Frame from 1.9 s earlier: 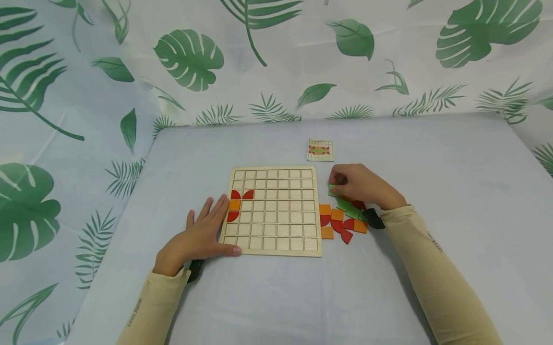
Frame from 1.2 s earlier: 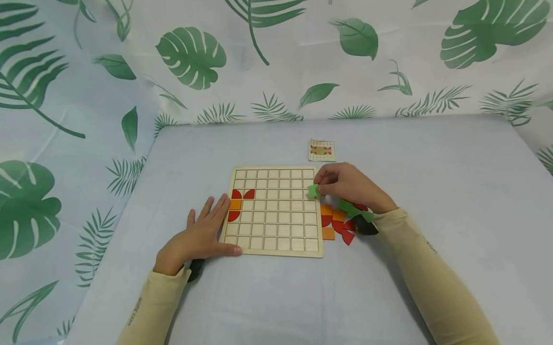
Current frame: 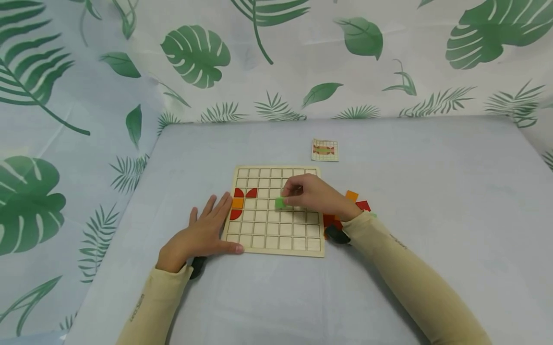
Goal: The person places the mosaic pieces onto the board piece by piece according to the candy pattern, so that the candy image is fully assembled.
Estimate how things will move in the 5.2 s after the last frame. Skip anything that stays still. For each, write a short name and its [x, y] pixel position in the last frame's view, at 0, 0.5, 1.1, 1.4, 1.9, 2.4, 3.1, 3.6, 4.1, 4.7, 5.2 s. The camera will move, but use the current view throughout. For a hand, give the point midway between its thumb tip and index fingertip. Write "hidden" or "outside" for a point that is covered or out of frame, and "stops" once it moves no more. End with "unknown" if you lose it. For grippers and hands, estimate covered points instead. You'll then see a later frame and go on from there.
green square mosaic tile: [280, 204] [264, 201] [251, 201] stops
right hand: [293, 201] [277, 199] [264, 199] [263, 200] [263, 200] [263, 200] [268, 202] [264, 200] [272, 208] [294, 207] [324, 195]

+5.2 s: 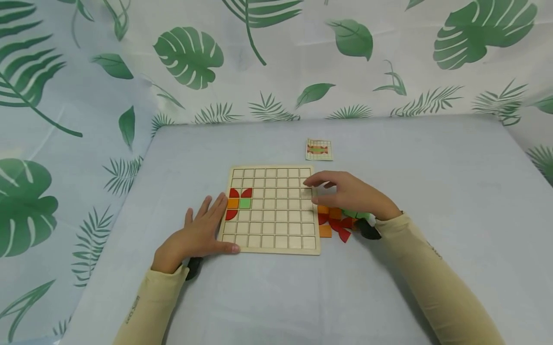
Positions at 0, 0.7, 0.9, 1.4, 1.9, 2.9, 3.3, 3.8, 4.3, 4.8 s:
red quarter-circle mosaic tile: [357, 203] [357, 203] [356, 203] [356, 197] [354, 192] [317, 193] [300, 199] [283, 211] [260, 213] [243, 213]
right hand: [318, 193] [364, 197] [367, 200] [366, 198] [364, 191] [327, 193] [311, 200] [292, 209] [271, 214] [255, 211]

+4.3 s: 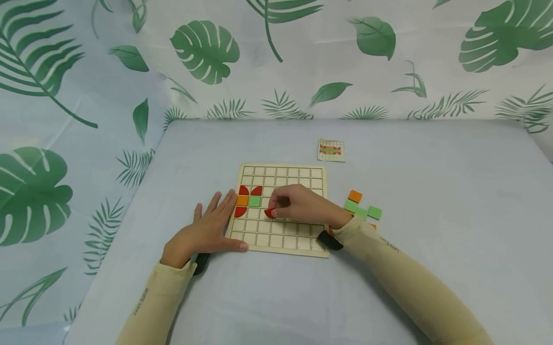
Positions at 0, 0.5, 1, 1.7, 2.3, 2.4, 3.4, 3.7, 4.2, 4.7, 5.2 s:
red quarter-circle mosaic tile: [270, 213] [254, 212] stops
right hand: [281, 214] [265, 210] [265, 210] [268, 210] [273, 214] [275, 217] [305, 204] [325, 192] [350, 189] [362, 195] [363, 197]

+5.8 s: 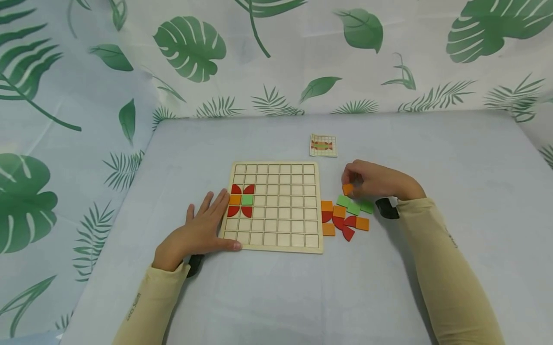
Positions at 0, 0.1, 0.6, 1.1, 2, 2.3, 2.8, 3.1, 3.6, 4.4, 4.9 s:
orange square mosaic tile: [348, 189] [347, 187] [335, 180] [309, 178] [279, 188] [269, 187] [263, 188] stops
right hand: [355, 191] [355, 189] [342, 178] [319, 176] [291, 189] [281, 187] [274, 186] [271, 186] [271, 186] [275, 190] [282, 198]

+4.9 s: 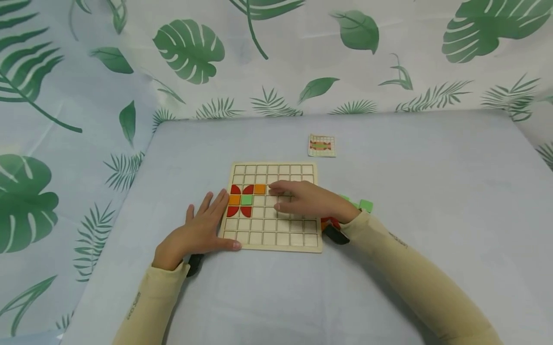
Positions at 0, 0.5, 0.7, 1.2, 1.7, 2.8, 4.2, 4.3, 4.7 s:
green square mosaic tile: [345, 199] [345, 199] [345, 199] [345, 199] [340, 198] [333, 187] [276, 200] [270, 201] [262, 199]
right hand: [280, 198] [305, 191] [318, 186] [342, 192] [347, 199] [340, 187] [288, 200] [282, 200] [275, 198]

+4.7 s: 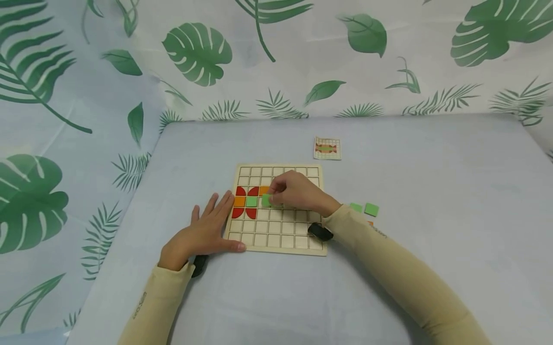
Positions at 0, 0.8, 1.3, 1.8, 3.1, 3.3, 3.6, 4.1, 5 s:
right hand: [280, 200] [277, 199] [276, 200] [274, 204] [317, 192] [328, 193] [335, 199] [341, 211] [332, 199]

